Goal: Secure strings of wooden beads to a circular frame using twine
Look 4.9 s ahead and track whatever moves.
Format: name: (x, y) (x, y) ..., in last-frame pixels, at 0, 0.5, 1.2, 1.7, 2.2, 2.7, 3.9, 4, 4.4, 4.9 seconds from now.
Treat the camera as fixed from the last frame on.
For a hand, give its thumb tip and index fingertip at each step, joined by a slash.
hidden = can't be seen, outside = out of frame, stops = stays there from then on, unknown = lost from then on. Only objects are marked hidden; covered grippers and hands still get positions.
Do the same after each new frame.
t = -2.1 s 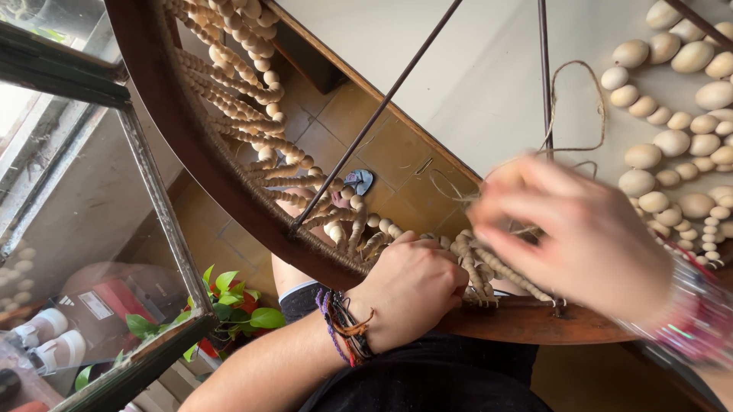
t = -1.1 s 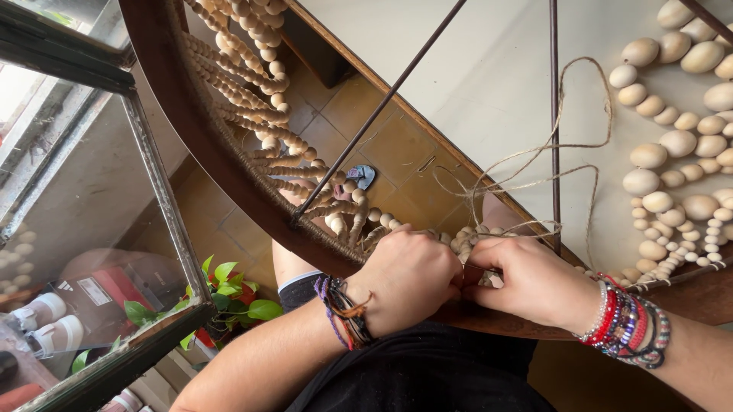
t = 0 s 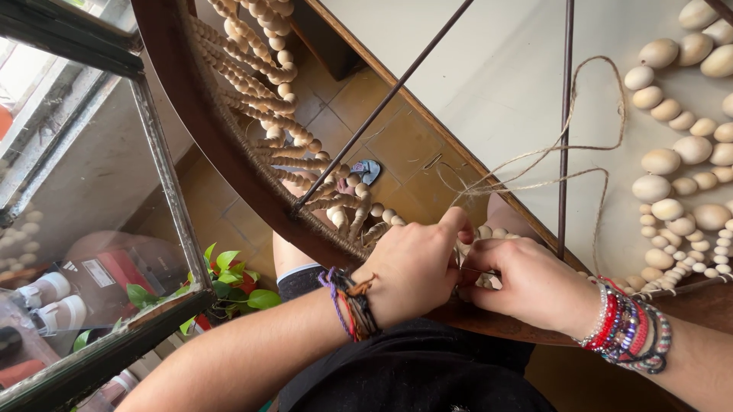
jute twine threaded on a needle: (541, 154) (540, 155) (532, 158) (522, 168) (554, 146) (557, 141) (549, 137) (521, 172) (531, 166) (550, 163)
left hand: (452, 270)/(455, 238) (457, 303)/(473, 244) (433, 330)/(476, 234) (437, 326)/(471, 229) (440, 319)/(470, 285) (447, 310)/(483, 249) (442, 323)/(450, 309) (440, 324)/(452, 307) (437, 331)/(456, 307) (444, 322)/(470, 304)
right hand: (465, 289)/(461, 285) (474, 292)/(464, 292) (508, 314)/(506, 311) (487, 329)/(459, 315) (434, 240)/(427, 255) (453, 256)/(456, 266) (467, 213)/(462, 222) (575, 84)/(557, 87) (471, 272)/(427, 275) (457, 283)/(466, 281)

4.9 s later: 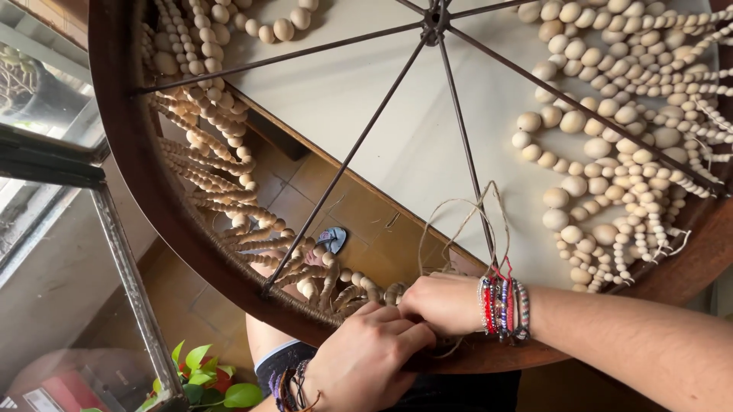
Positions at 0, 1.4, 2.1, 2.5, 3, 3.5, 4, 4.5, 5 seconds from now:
jute twine threaded on a needle: (470, 212) (491, 251) (482, 253) (473, 333) (461, 333) (487, 301) (460, 284) (467, 318) (454, 290)
left hand: (409, 370)/(428, 347) (397, 371)/(399, 257) (402, 368)/(395, 257) (399, 373)/(400, 258) (397, 374)/(417, 328) (398, 377)/(409, 316) (399, 374)/(407, 330) (395, 376)/(407, 312) (396, 371)/(406, 260)
right hand: (418, 331)/(426, 327) (570, 224)/(574, 223) (567, 236)/(573, 225) (425, 271)/(409, 249) (424, 303)/(405, 309) (407, 245)/(408, 260) (490, 242)/(467, 246) (436, 269)/(431, 253) (478, 333)/(471, 332)

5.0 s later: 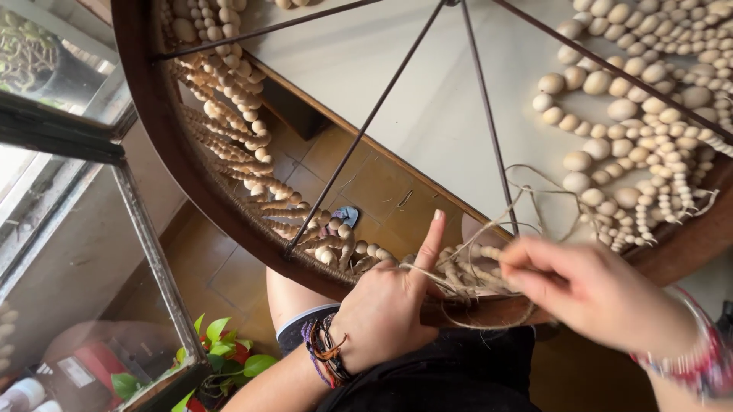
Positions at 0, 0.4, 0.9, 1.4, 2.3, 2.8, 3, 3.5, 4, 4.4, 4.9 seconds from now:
jute twine threaded on a needle: (487, 246) (523, 276) (466, 247) (449, 243) (537, 225) (513, 183) (492, 260) (519, 197) (468, 165) (515, 192) (442, 204)
left hand: (427, 326)/(438, 217) (423, 329)/(431, 223) (420, 326)/(430, 216) (419, 323)/(434, 216) (421, 326)/(425, 216) (423, 332)/(431, 219) (419, 328)/(436, 277) (419, 333)/(428, 299) (421, 335)/(427, 297) (417, 332)/(429, 291) (418, 332)/(422, 293)
right hand: (512, 286)/(505, 286) (657, 304)/(668, 288) (485, 249)/(471, 239) (439, 252)/(428, 202) (646, 211)/(645, 204) (461, 228)/(444, 222) (457, 237)/(436, 255) (438, 303)/(422, 297) (474, 94)/(466, 80) (436, 270)/(402, 279) (450, 150)/(440, 171)

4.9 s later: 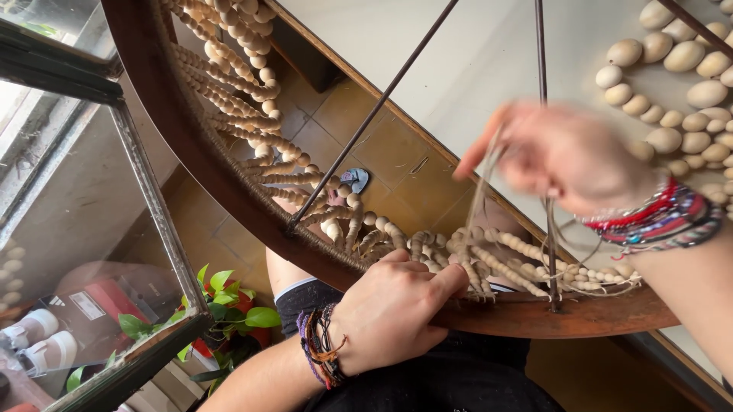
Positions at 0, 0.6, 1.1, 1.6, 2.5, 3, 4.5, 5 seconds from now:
jute twine threaded on a needle: (483, 195) (559, 158) (572, 187) (567, 177) (470, 236) (569, 178) (567, 226) (521, 293)
left hand: (437, 331)/(446, 291) (437, 329)/(444, 295) (439, 324)/(457, 292) (438, 325)/(444, 300) (450, 284)/(449, 272) (473, 291)/(459, 282) (466, 299)/(447, 297) (468, 312)/(449, 324)
right hand: (503, 130)/(488, 155) (487, 183)/(451, 175) (454, 284)/(441, 283) (457, 253)/(464, 256) (474, 255)/(490, 261) (502, 263)/(487, 234) (503, 350)/(492, 341) (440, 267)/(439, 281)

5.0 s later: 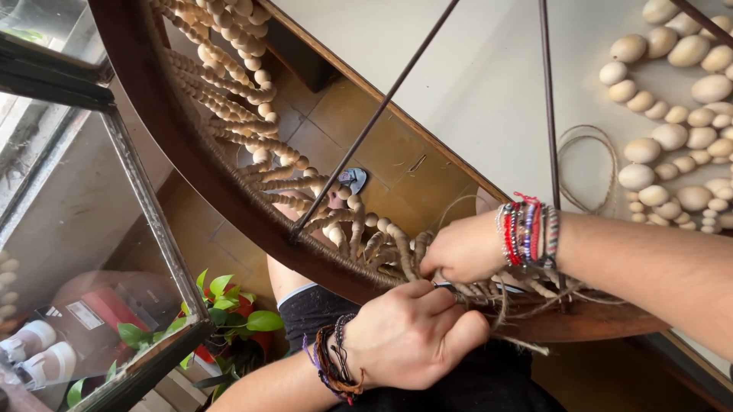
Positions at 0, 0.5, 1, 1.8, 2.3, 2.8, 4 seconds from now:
jute twine threaded on a needle: (527, 298) (525, 297) (497, 252) (547, 261) (526, 274) (531, 278) (492, 270)
left hand: (475, 320)/(456, 332) (471, 314)/(453, 328) (501, 321)/(488, 315) (513, 350)/(497, 327) (499, 354)/(490, 336) (494, 355)/(484, 340) (502, 352)/(484, 333)
right hand: (443, 271)/(442, 284) (459, 263)/(458, 274) (485, 204)/(474, 207) (499, 319)/(498, 287) (600, 311)/(581, 294) (619, 324)/(604, 302) (508, 333)/(502, 312)

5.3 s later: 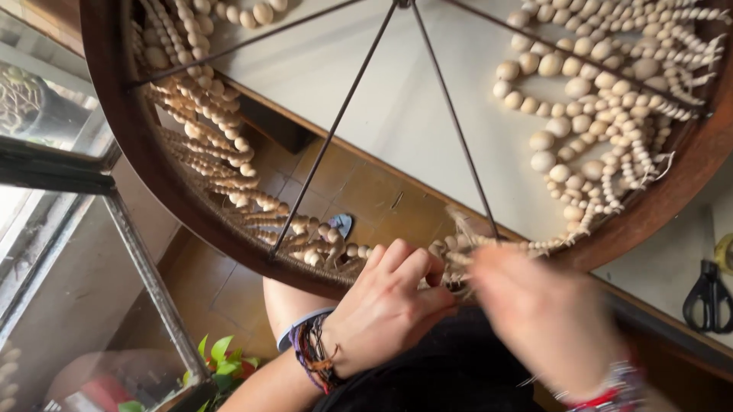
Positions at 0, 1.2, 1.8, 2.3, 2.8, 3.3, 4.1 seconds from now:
jute twine threaded on a needle: (460, 252) (476, 152) (472, 159) (460, 181) (448, 155) (446, 155) (433, 157)
left hand: (457, 306)/(441, 298) (442, 268)/(424, 283) (443, 291)/(423, 289) (444, 259)/(416, 261) (440, 251)/(416, 255) (436, 284)/(411, 295) (405, 268)/(401, 272)
right hand: (479, 279)/(472, 269) (484, 238)/(465, 224) (434, 221)/(447, 247) (435, 160)/(424, 189) (502, 205)/(454, 182) (525, 237)/(523, 242) (446, 288)/(429, 285)

